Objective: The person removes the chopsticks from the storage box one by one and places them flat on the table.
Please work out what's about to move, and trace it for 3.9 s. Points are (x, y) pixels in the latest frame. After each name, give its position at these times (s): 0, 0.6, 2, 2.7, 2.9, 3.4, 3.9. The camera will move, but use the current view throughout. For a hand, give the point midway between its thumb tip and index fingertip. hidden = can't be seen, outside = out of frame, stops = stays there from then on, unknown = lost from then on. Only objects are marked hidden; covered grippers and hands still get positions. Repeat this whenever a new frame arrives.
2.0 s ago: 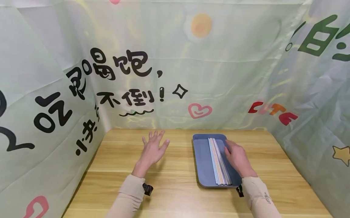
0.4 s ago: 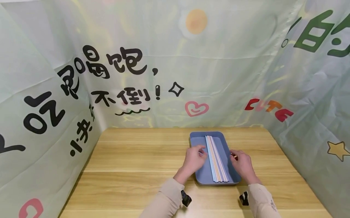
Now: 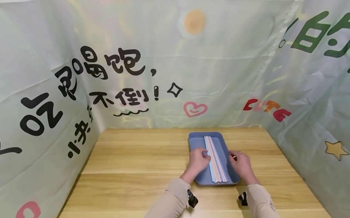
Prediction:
light blue chopstick: (209, 159) (209, 159) (208, 159) (207, 160) (206, 159) (203, 152) (195, 147)
left hand: (212, 155) (212, 161) (211, 165) (212, 164) (212, 164) (208, 156) (199, 151)

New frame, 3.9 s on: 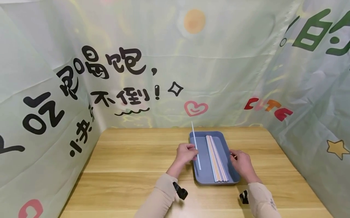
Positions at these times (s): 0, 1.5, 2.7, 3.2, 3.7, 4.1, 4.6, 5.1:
light blue chopstick: (196, 146) (179, 154) stops
left hand: (199, 150) (183, 158) (186, 150) (202, 148) (210, 154) (214, 158) (213, 160) (213, 160)

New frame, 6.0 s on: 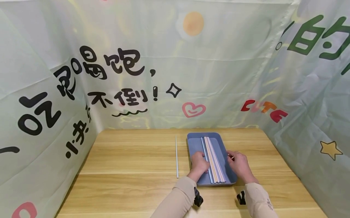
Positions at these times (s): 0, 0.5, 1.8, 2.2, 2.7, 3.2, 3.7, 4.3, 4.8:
light blue chopstick: (207, 160) (207, 160) (190, 151) (180, 152) (173, 155) stops
left hand: (209, 161) (212, 165) (193, 153) (183, 155) (176, 158) stops

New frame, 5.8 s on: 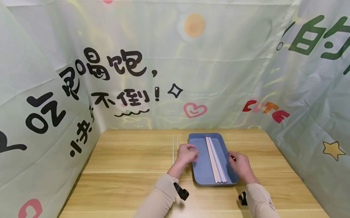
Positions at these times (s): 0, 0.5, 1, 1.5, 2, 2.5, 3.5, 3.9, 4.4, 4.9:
pale pink chopstick: (211, 160) (211, 160) (211, 160) (211, 160) (211, 160) (211, 160) (209, 160) (208, 159) (210, 157) (201, 152)
left hand: (201, 150) (207, 155) (213, 159) (215, 162) (215, 164) (215, 165) (214, 166) (214, 164) (215, 163) (206, 156)

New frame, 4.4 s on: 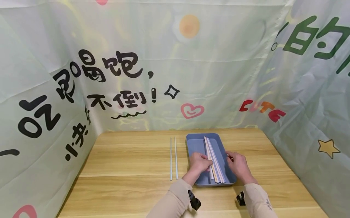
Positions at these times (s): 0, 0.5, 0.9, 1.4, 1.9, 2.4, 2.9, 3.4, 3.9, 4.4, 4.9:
pale pink chopstick: (208, 157) (199, 152) (188, 153) (176, 155) (166, 158) stops
left hand: (213, 163) (203, 157) (192, 157) (180, 159) (168, 162) (167, 164) (168, 164) (171, 157) (184, 148) (199, 151) (208, 157)

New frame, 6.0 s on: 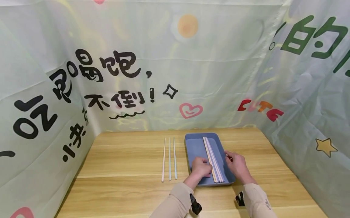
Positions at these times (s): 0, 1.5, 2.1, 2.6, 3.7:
pale orange chopstick: (209, 160) (206, 159) (205, 160) (208, 157) (183, 148)
left hand: (213, 165) (212, 166) (212, 170) (213, 165) (186, 157)

